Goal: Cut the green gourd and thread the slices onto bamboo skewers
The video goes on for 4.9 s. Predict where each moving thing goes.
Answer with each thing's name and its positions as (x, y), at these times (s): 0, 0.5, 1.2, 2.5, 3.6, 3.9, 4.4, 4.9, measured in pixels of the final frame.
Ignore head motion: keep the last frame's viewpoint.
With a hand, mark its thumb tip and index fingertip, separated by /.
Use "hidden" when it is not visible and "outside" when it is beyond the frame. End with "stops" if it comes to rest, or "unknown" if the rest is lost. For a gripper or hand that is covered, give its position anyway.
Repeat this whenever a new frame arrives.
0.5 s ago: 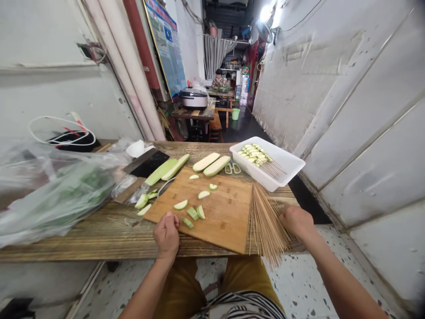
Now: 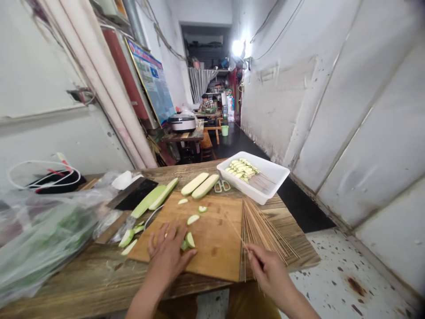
bamboo skewer: (238, 234) (237, 239) (208, 254) (199, 263) (202, 265) (204, 267) (209, 268) (213, 276)
half-moon gourd slice: (191, 239) (193, 237) (170, 225) (175, 231) (180, 234) (182, 232) (189, 226) (192, 227)
left hand: (189, 246)/(189, 229) (191, 242)/(192, 230) (176, 232)/(173, 218) (173, 230)/(175, 227) (178, 232)/(179, 230) (182, 229)/(184, 226) (189, 223)/(192, 220) (191, 223)/(193, 220)
right hand: (252, 255)/(244, 248) (251, 264)/(242, 255) (222, 280)/(213, 268) (213, 283)/(202, 271) (216, 285)/(203, 274) (208, 275)/(198, 270) (207, 267)/(197, 262) (207, 264)/(197, 259)

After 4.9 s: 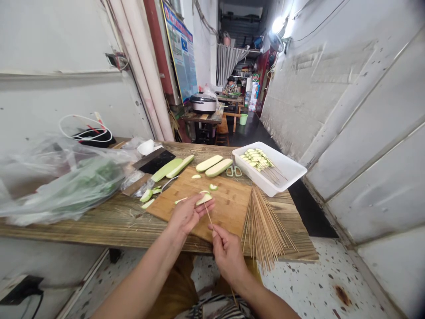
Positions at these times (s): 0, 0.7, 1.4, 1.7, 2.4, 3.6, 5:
bamboo skewer: (217, 244) (217, 244) (223, 253) (221, 247) (234, 241) (220, 229) (219, 231)
half-moon gourd slice: (204, 199) (206, 199) (214, 210) (208, 208) (227, 222) (223, 232) (222, 234)
left hand: (203, 196)/(205, 194) (206, 197)/(207, 194) (214, 205)/(216, 205) (209, 204)/(209, 203) (227, 213)/(230, 218) (208, 189)/(208, 189) (203, 187)/(203, 188)
right hand: (214, 232)/(205, 227) (214, 230)/(205, 224) (216, 224)/(207, 231) (217, 234)/(209, 238) (228, 230)/(222, 239) (226, 241)/(218, 249) (224, 242)/(216, 248)

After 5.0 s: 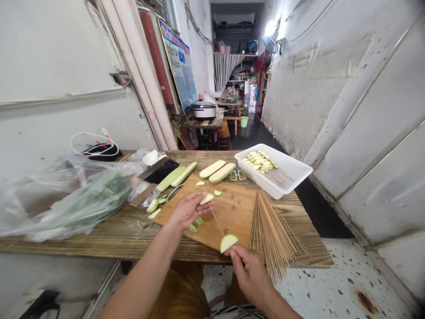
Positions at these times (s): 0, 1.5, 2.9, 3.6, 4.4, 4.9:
bamboo skewer: (226, 239) (226, 237) (227, 238) (228, 240) (228, 240) (234, 234)
half-moon gourd slice: (228, 242) (229, 240) (228, 236) (227, 235) (227, 236) (230, 224)
half-moon gourd slice: (207, 198) (207, 197) (212, 199) (213, 197) (215, 199) (228, 213)
left hand: (207, 195)/(207, 195) (207, 193)/(207, 193) (212, 195)/(213, 195) (212, 193)/(217, 193) (214, 197)/(219, 198) (227, 207)/(233, 208)
right hand: (231, 251)/(223, 257) (232, 249)/(222, 255) (230, 246)/(221, 255) (229, 245)/(221, 254) (230, 244)/(222, 254) (232, 235)/(225, 244)

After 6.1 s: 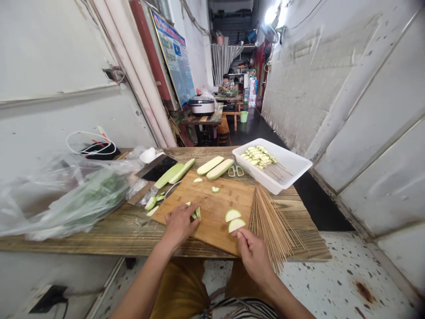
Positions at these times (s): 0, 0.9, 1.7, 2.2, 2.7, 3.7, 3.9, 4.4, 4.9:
bamboo skewer: (238, 232) (215, 230) (216, 232) (217, 233) (218, 234) (217, 231) (215, 232) stops
half-moon gourd slice: (236, 225) (220, 239) (221, 241) (222, 241) (222, 242) (220, 236) (218, 238) stops
half-moon gourd slice: (232, 215) (214, 229) (216, 230) (217, 231) (217, 231) (216, 226) stops
half-moon gourd slice: (198, 212) (194, 196) (197, 197) (198, 198) (198, 198) (202, 196) (200, 198) (202, 199) (205, 202)
left hand: (199, 218)/(200, 206) (194, 195)/(197, 192) (195, 196)/(197, 195) (198, 197)/(200, 196) (198, 197)/(199, 196) (196, 188)/(204, 191) (197, 190)/(206, 189) (201, 195)/(207, 195) (204, 197)/(210, 197)
right hand: (239, 234)/(231, 239) (224, 248)/(217, 256) (224, 249)/(216, 257) (226, 251)/(217, 257) (226, 250)/(218, 257) (222, 246)/(214, 255) (220, 248)/(213, 256) stops

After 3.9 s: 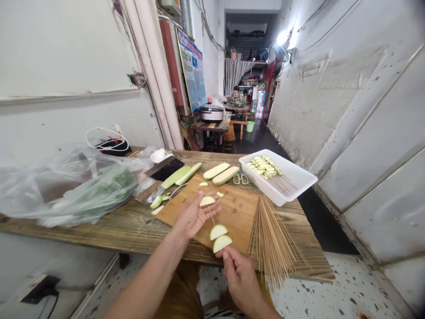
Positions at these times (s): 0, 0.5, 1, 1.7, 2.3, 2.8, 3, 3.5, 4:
bamboo skewer: (219, 237) (218, 238) (219, 239) (222, 242) (240, 236) (239, 237) (239, 239) (239, 245) (238, 247)
half-moon gourd slice: (222, 243) (220, 245) (220, 244) (222, 238) (240, 231) (238, 232) (238, 234) (238, 239) (237, 242)
half-moon gourd slice: (218, 232) (217, 233) (217, 233) (220, 228) (236, 221) (234, 222) (234, 224) (234, 227) (233, 231)
half-moon gourd slice: (207, 201) (209, 203) (211, 206) (216, 211) (233, 213) (232, 213) (232, 214) (231, 218) (229, 222)
half-moon gourd slice: (200, 220) (200, 220) (200, 220) (200, 220) (200, 220) (202, 216) (214, 214) (214, 212) (215, 208)
left hand: (205, 193)/(213, 194) (208, 198)/(214, 199) (210, 201)/(216, 202) (216, 207)/(222, 208) (197, 211)/(193, 205) (205, 218)/(201, 208) (213, 216)/(217, 206) (216, 215)/(219, 205) (218, 213)/(217, 215)
right hand: (224, 252)/(216, 261) (221, 253)/(214, 263) (222, 253)/(213, 262) (223, 246)/(216, 256) (241, 240)/(234, 244) (241, 241)/(233, 246) (241, 243)/(234, 247) (240, 248)/(232, 250) (239, 253)/(232, 255)

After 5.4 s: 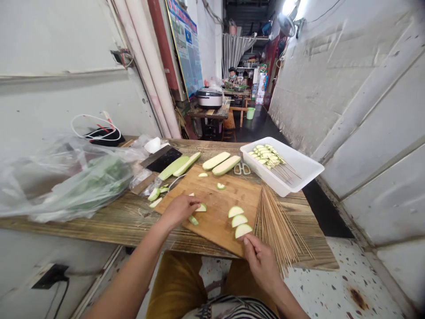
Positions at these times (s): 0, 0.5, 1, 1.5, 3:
bamboo skewer: (244, 236) (241, 235) (241, 235) (241, 236) (221, 257)
half-moon gourd slice: (243, 230) (240, 231) (240, 230) (238, 231) (220, 254)
half-moon gourd slice: (239, 221) (236, 221) (236, 221) (234, 221) (214, 243)
half-moon gourd slice: (236, 212) (233, 212) (233, 213) (231, 212) (208, 233)
small gourd slice: (203, 175) (203, 175) (203, 174) (165, 186) (190, 210)
left hand: (200, 205)/(202, 203) (199, 177)/(200, 175) (203, 177)/(204, 173) (169, 185)/(169, 183) (189, 206)/(193, 203)
right hand: (245, 241)/(238, 243) (243, 240)/(236, 242) (243, 239)/(235, 242) (240, 240)/(234, 242) (225, 266)/(217, 273)

